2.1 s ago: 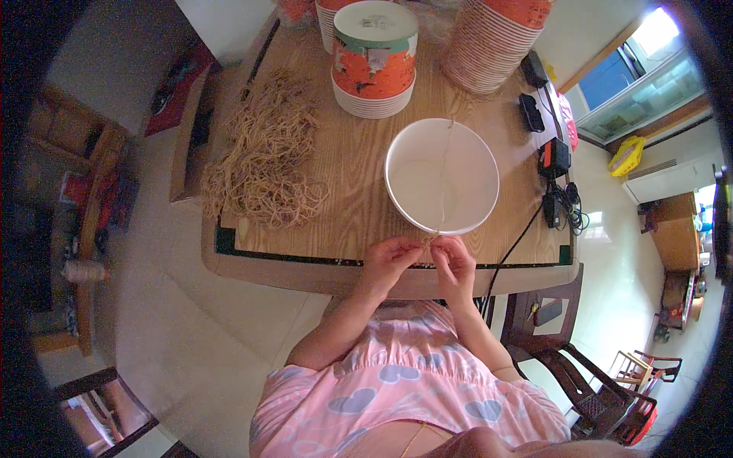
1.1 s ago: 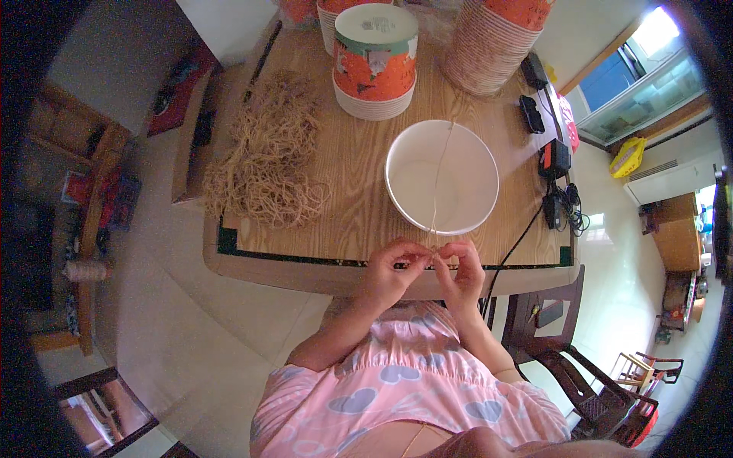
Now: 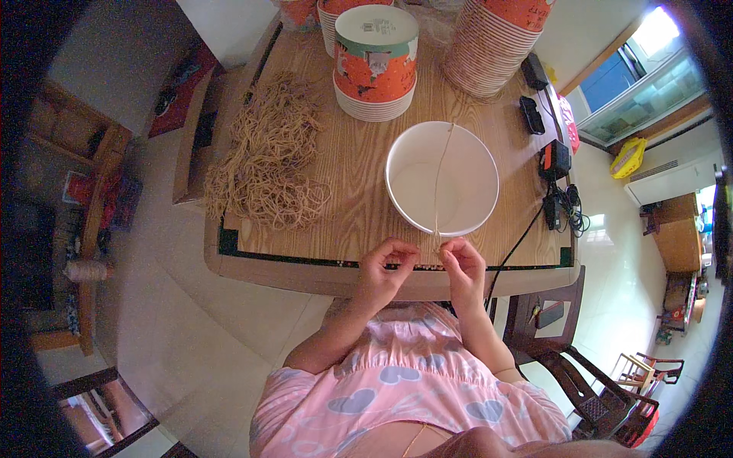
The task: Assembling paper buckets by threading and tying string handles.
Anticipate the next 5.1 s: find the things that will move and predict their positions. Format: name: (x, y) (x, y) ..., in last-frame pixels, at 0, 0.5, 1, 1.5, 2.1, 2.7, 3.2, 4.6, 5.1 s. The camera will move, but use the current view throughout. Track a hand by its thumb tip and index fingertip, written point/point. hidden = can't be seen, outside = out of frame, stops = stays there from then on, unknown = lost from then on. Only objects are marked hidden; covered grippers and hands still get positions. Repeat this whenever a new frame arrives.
left hand: (415, 259)/(413, 253) (427, 257)/(424, 253) (426, 251)/(429, 248) (429, 258)/(427, 251) (427, 255)/(422, 251) (424, 258)/(421, 254) (419, 261)/(418, 257) (415, 265)/(412, 259) (413, 261)/(409, 253)
right hand: (442, 253)/(445, 254) (440, 255)/(442, 255) (442, 254)/(444, 250) (438, 256)/(439, 252) (441, 255)/(439, 254) (440, 255)/(438, 253) (439, 255)/(437, 254) (429, 251)/(427, 247) (429, 250)/(426, 249)

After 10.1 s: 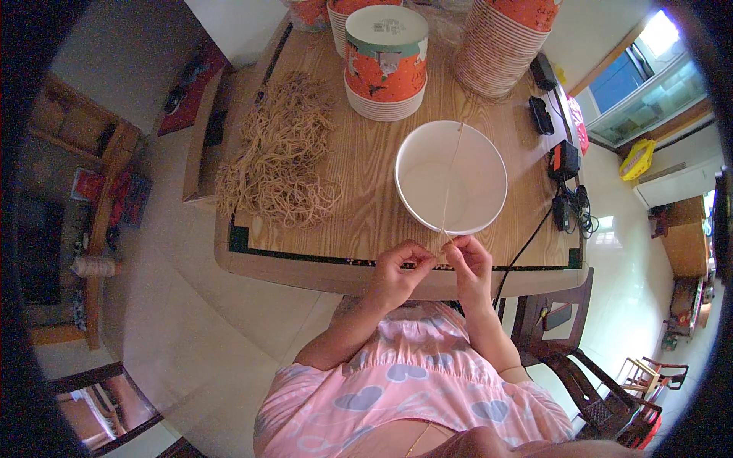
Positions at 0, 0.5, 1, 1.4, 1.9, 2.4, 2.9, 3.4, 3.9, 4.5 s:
left hand: (433, 262)/(429, 259) (428, 259)/(424, 258) (424, 254)/(421, 251) (410, 239)/(409, 236) (438, 249)/(438, 245) (441, 261)/(440, 257) (437, 270)/(435, 265) (436, 269)/(434, 265) (436, 271)/(439, 263) (443, 254)/(444, 253)
right hand: (449, 248)/(449, 249) (451, 247)/(451, 249) (452, 247)/(449, 250) (466, 241)/(465, 243) (454, 251)/(453, 251) (455, 249)/(450, 252) (451, 261)/(444, 263) (446, 258)/(443, 258) (466, 255)/(468, 250) (449, 269)/(453, 267)

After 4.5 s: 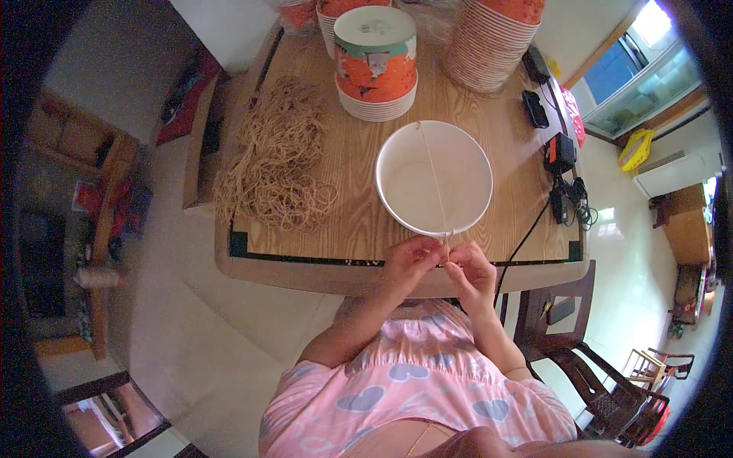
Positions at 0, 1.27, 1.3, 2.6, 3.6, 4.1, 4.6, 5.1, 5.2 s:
paper bucket with white interior: (434, 179) (438, 179) (438, 179) (438, 178) (441, 179) (444, 179) (446, 183) (481, 178) (484, 177)
tan string handle: (440, 198) (450, 197) (450, 197) (455, 198) (455, 198) (457, 199) (458, 201) (493, 210) (495, 209)
left hand: (439, 252)/(441, 251) (442, 250)/(445, 245) (442, 251)/(445, 245) (445, 253)/(449, 253) (442, 248)/(447, 248) (442, 255)/(445, 257) (440, 244)/(442, 252) (427, 219)/(425, 206) (440, 213)/(445, 197)
right hand: (446, 267)/(449, 265) (457, 259)/(458, 258) (457, 260)/(458, 259) (458, 261)/(461, 260) (456, 264)/(461, 264) (457, 264)/(462, 264) (458, 267)/(462, 269) (475, 251)/(475, 246) (480, 249)/(481, 243)

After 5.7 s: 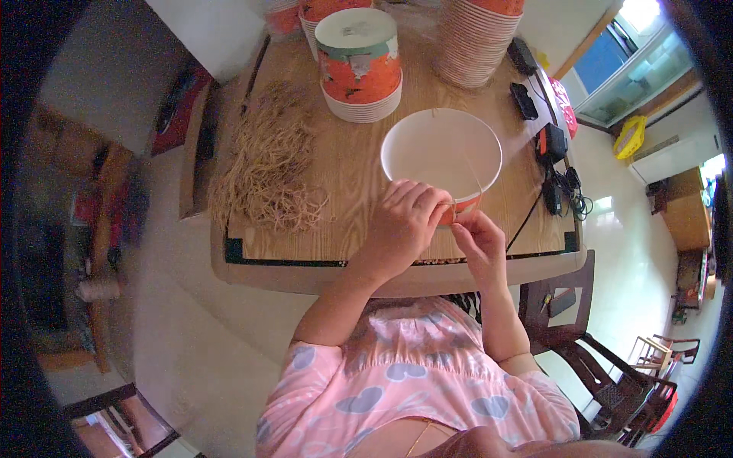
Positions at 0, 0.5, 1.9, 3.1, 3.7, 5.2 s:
paper bucket with white interior: (441, 160) (425, 165) (449, 157) (441, 160) (457, 167) (454, 160)
tan string handle: (476, 183) (449, 194) (451, 190) (451, 191) (451, 198) (481, 188)
left hand: (446, 208)/(442, 202) (425, 250)/(423, 246) (423, 215)/(424, 213) (430, 220)/(429, 214) (426, 217)/(422, 213) (438, 214)/(445, 201)
right hand: (455, 226)/(455, 220) (439, 230)/(440, 225) (441, 242)/(447, 235) (437, 220)/(437, 223) (431, 234)/(429, 238) (446, 223)/(442, 221)

